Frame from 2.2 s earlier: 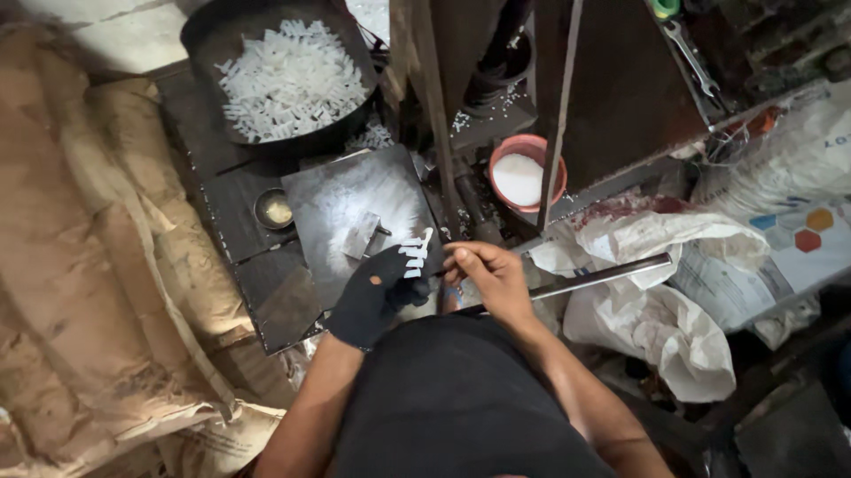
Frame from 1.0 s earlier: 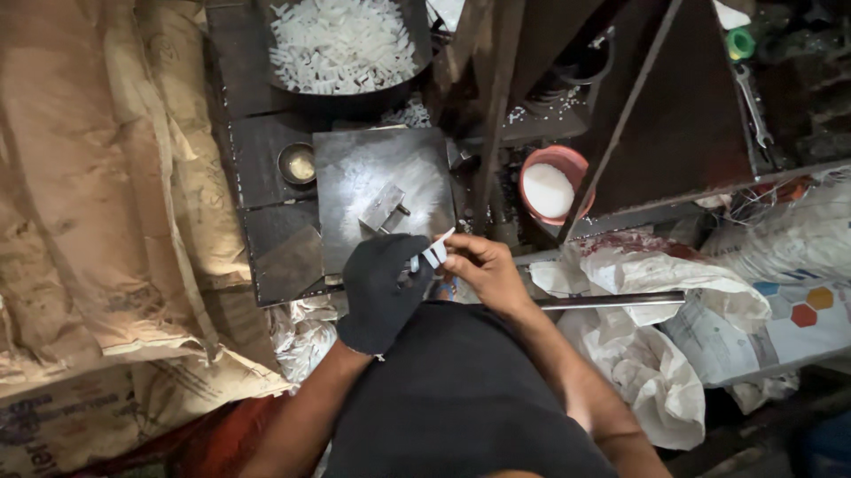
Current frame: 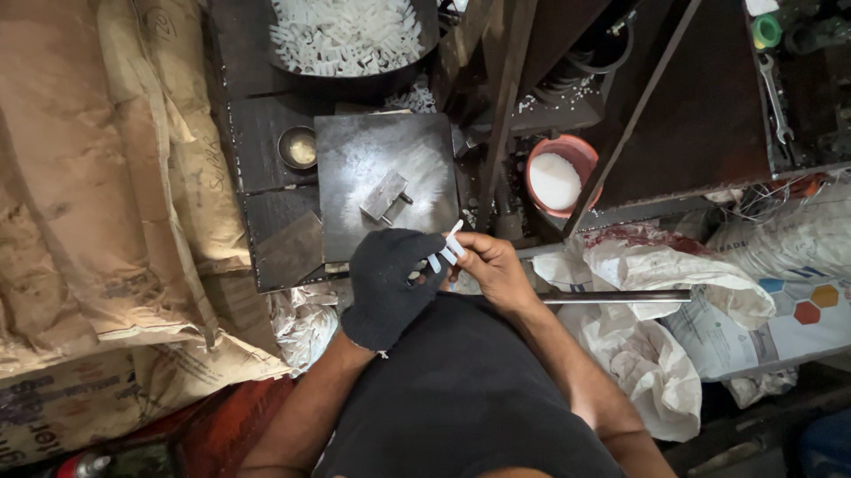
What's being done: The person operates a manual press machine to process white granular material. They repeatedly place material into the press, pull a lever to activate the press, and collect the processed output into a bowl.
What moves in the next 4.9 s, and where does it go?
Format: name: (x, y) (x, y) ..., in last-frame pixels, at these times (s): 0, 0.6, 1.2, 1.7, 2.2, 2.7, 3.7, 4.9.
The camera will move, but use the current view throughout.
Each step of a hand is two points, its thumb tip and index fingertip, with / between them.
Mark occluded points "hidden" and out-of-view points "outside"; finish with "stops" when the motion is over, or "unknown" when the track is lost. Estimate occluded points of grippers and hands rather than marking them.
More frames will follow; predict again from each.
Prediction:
white molded plastic sprue: (448, 247) (437, 241) (437, 236) (427, 251) (435, 245) (439, 256) (431, 243) (434, 258)
left hand: (446, 266)/(439, 238) (438, 246)/(448, 232) (441, 247)/(445, 229) (442, 255)/(446, 239) (445, 255)/(443, 244) (438, 258)/(439, 250) (436, 245)/(433, 239) (437, 256)/(434, 256)
right hand: (456, 252)/(441, 241) (469, 245)/(447, 246) (451, 255)/(447, 244) (446, 273)/(443, 247) (451, 253)/(449, 248) (444, 236)/(453, 263) (447, 252)/(454, 263) (445, 251)/(446, 265)

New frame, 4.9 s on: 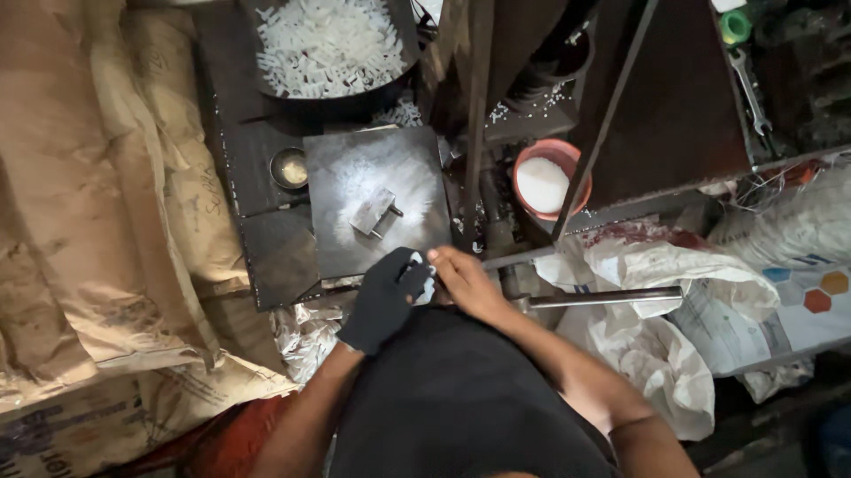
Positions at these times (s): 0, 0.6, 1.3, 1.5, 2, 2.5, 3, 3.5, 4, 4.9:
white molded plastic sprue: (424, 270) (419, 266) (423, 280) (392, 276) (365, 279) (373, 262) (414, 130) (424, 119) hidden hidden
left hand: (426, 267)/(423, 267) (414, 262)/(414, 262) (425, 276)/(427, 279) (388, 261)/(393, 262) (358, 267)/(366, 270) (376, 258)/(383, 256) (349, 258)/(360, 253) (372, 264)/(382, 263) (437, 269)/(445, 267) (416, 140)/(417, 133)
right hand: (436, 262)/(437, 275) (430, 252)/(447, 279) (435, 244)/(439, 276) (420, 257)/(425, 276) (406, 174)/(403, 162) (384, 286)/(377, 279) (403, 152)/(399, 154) (429, 271)/(429, 266) (521, 219)/(524, 211) (513, 224)/(518, 215)

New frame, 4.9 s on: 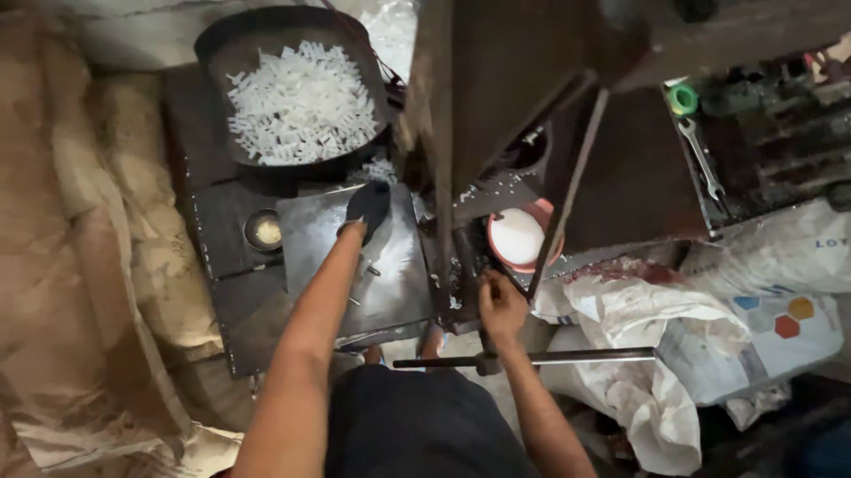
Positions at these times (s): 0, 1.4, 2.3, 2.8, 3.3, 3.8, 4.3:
metal mold half with pins: (359, 272) (359, 272) (359, 272) (353, 272) (372, 257) (425, 199) (423, 198)
flat metal mold half: hidden (405, 236) (388, 284) (377, 279) (382, 264) (431, 206) (428, 207)
left hand: (388, 193)/(389, 186) (417, 242)/(407, 220) (394, 301)/(380, 285) (346, 285)/(336, 271) (378, 281)/(355, 248) (425, 218)/(412, 188) (427, 215)/(417, 196)
right hand: (486, 279)/(491, 269) (489, 276)/(493, 290) (424, 324)/(420, 301) (371, 296)/(389, 258) (466, 288)/(463, 279) (493, 267)/(496, 257) (494, 270)/(497, 261)

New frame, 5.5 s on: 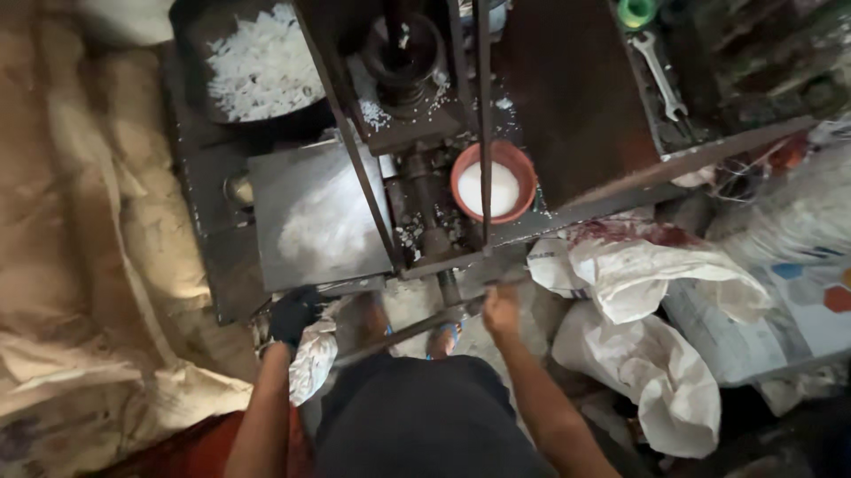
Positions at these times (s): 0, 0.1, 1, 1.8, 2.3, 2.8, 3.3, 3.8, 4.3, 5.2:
steel T-bar clamp handle: (452, 313) (452, 308) (462, 296) (453, 302) stops
left hand: (317, 298)/(316, 289) (321, 309)/(323, 304) (366, 328)/(356, 319) (375, 342)/(358, 335) (395, 249)/(382, 227) (405, 211)/(413, 220) (406, 208)/(414, 216) stops
right hand: (472, 288)/(481, 279) (449, 302)/(459, 294) (608, 239)/(602, 252) (581, 238)/(574, 246) (790, 165)/(819, 158) outside outside outside outside outside

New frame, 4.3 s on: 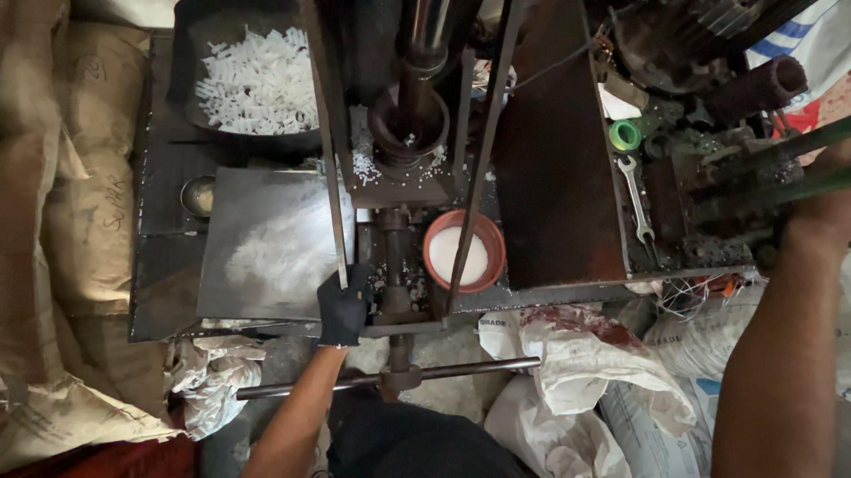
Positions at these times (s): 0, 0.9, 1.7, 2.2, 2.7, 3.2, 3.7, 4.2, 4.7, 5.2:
handful of white granules: hidden hidden hidden hidden hidden hidden (466, 242) (486, 243) (515, 184) (461, 74)
left hand: (365, 268)/(371, 274) (367, 265)/(373, 274) (355, 272)/(363, 275) (359, 272)/(370, 284) (359, 266)/(369, 277) (370, 266)/(377, 269) (372, 263)/(377, 267) (364, 267)/(371, 271) (370, 271)/(376, 284) (374, 280)/(378, 291)
right hand: (850, 152)/(833, 163) (814, 162)/(818, 175) (839, 234)/(826, 251) (843, 237)/(834, 241) outside (466, 239)/(469, 235) (456, 243)/(456, 241) (493, 224)/(493, 235) (534, 144)/(527, 177) (519, 60)/(486, 86)

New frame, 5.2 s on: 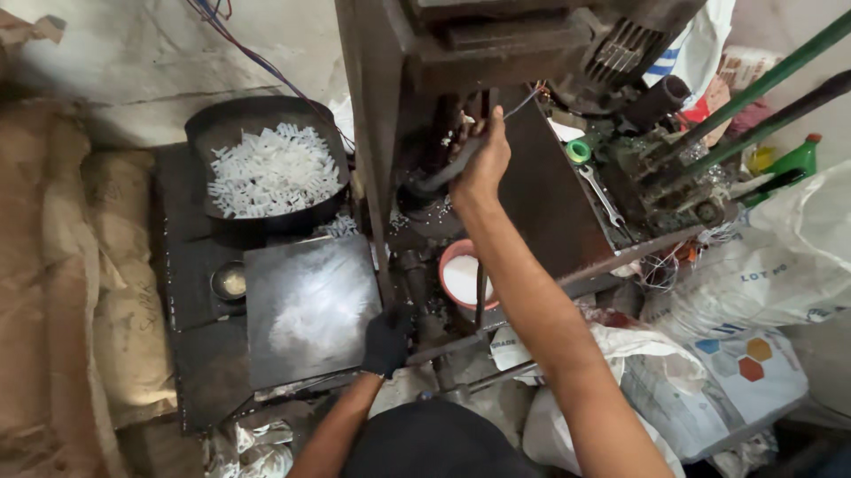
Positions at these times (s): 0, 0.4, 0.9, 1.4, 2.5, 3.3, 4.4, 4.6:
handful of white granules: (468, 127) (465, 122) (416, 170) stops
left hand: (408, 313)/(413, 322) (409, 306)/(408, 319) (400, 302)/(406, 308) (398, 305)/(400, 305) (359, 430)/(354, 430) (317, 430)/(309, 430) (375, 266)/(366, 255) (376, 267)/(365, 256)
right hand: (500, 110)/(480, 132) (489, 97)/(470, 120) (487, 223)/(487, 232) (485, 283)/(481, 270) (576, 328)/(571, 341) (294, 455)/(289, 440) (429, 245)/(423, 248) (425, 249)/(420, 253)

